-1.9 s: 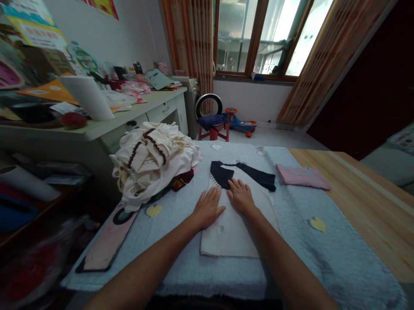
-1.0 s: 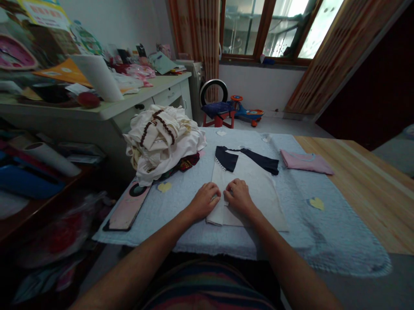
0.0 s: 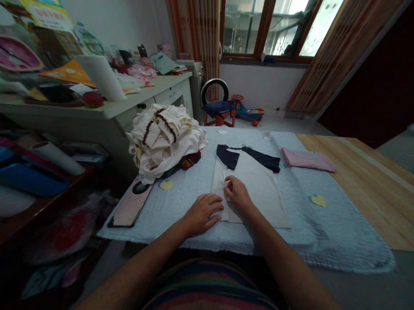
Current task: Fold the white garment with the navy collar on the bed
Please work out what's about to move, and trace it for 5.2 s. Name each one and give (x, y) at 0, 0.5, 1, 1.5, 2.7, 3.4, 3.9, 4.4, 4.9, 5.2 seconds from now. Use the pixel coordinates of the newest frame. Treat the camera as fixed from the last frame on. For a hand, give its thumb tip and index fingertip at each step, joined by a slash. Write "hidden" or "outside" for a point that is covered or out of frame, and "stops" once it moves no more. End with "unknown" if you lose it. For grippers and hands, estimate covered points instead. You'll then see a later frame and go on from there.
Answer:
left hand: (219, 217)/(224, 211) (220, 208)/(226, 205) (222, 206)/(227, 202) (225, 205)/(229, 192) (229, 165)/(231, 161) (233, 164)/(236, 158) (233, 161)/(232, 152) (231, 158)/(230, 147) (237, 163)/(238, 157) (239, 166)/(239, 157)
right hand: (227, 187)/(224, 181) (223, 186)/(221, 181) (226, 184)/(223, 176) (231, 178)/(226, 174) (233, 170)/(229, 167) (237, 172)/(230, 168) (236, 172)/(230, 168) (237, 172)/(231, 169) (242, 171)/(236, 168) (252, 167)/(246, 164)

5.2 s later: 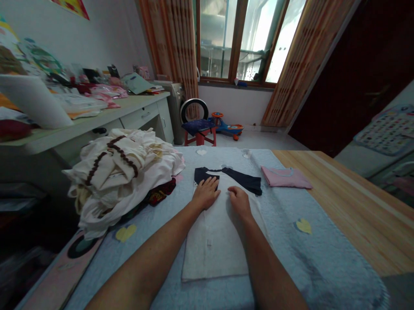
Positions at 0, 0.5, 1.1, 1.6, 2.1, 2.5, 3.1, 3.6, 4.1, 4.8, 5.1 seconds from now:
left hand: (220, 191)/(220, 181) (222, 194)/(220, 181) (211, 182)/(207, 173) (223, 186)/(228, 176) (236, 196)/(240, 191) (236, 185)/(235, 178) (228, 184)/(231, 173) (222, 185)/(225, 175) (221, 184)/(225, 174) (221, 188)/(224, 177) (234, 219)/(240, 221)
right hand: (233, 193)/(227, 189) (255, 193)/(258, 188) (254, 189)/(253, 183) (241, 192)/(236, 187) (255, 206)/(255, 200) (258, 219)/(256, 218) (260, 234)/(254, 232) (250, 245)/(243, 238) (237, 240)/(234, 235) (248, 247)/(239, 241) (260, 260)/(254, 256)

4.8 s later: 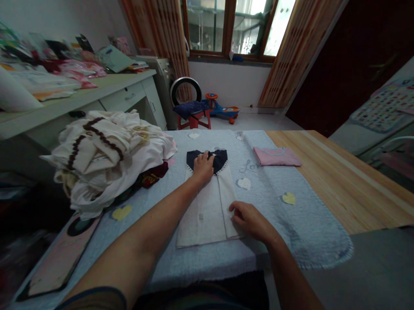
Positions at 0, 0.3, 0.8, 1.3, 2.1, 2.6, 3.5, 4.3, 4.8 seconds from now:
left hand: (213, 169)/(216, 158) (225, 196)/(231, 197) (225, 219)/(225, 219) (228, 233)/(228, 233) (224, 236)/(227, 236) (211, 205)/(221, 207) (214, 162)/(217, 156) (211, 168)/(209, 162) (213, 170)/(210, 160)
right hand: (237, 219)/(229, 214) (247, 228)/(242, 226) (248, 234)/(243, 231) (244, 231)/(243, 233) (243, 230)/(239, 235) (225, 191)/(222, 180) (225, 165)/(221, 159) (222, 157)/(221, 153) (224, 153)/(224, 151)

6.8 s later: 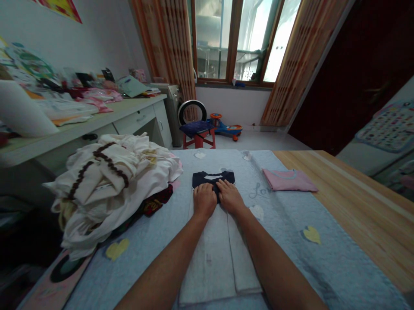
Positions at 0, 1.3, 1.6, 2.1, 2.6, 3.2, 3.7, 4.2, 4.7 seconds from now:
left hand: (213, 192)/(214, 189) (215, 191)/(216, 188) (214, 192)/(217, 191) (217, 194)/(220, 191) (214, 191)/(214, 193) (216, 199)/(222, 195) (218, 199)/(221, 198) (218, 193)/(221, 194) (216, 195)/(222, 189)
right hand: (220, 193)/(216, 183) (224, 187)/(216, 184) (227, 183)/(220, 177) (225, 184)/(218, 180) (219, 189)/(215, 180) (231, 182)/(226, 181) (229, 188)/(224, 187) (225, 199)/(224, 195) (226, 196)/(221, 195)

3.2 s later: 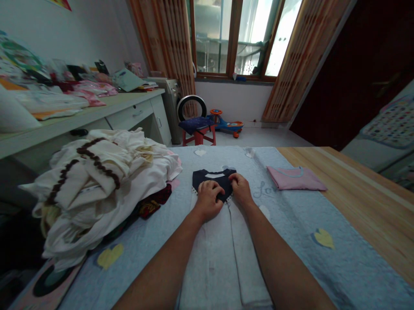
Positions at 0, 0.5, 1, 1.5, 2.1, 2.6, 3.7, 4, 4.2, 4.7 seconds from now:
left hand: (218, 200)/(224, 195) (220, 199)/(223, 198) (220, 193)/(223, 193) (218, 195)/(224, 189) (217, 192)/(225, 190) stops
right hand: (234, 181)/(229, 180) (231, 188)/(226, 187) (228, 199)/(227, 195) (229, 196)/(223, 194) (229, 199)/(225, 197) (232, 197)/(224, 194) (228, 196)/(224, 197) (227, 196)/(224, 196) stops

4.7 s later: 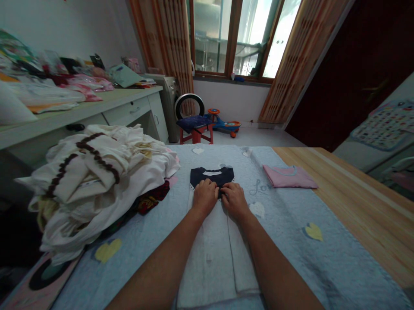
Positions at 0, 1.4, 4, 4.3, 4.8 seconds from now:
left hand: (217, 188)/(216, 189) (214, 185)/(216, 173) stops

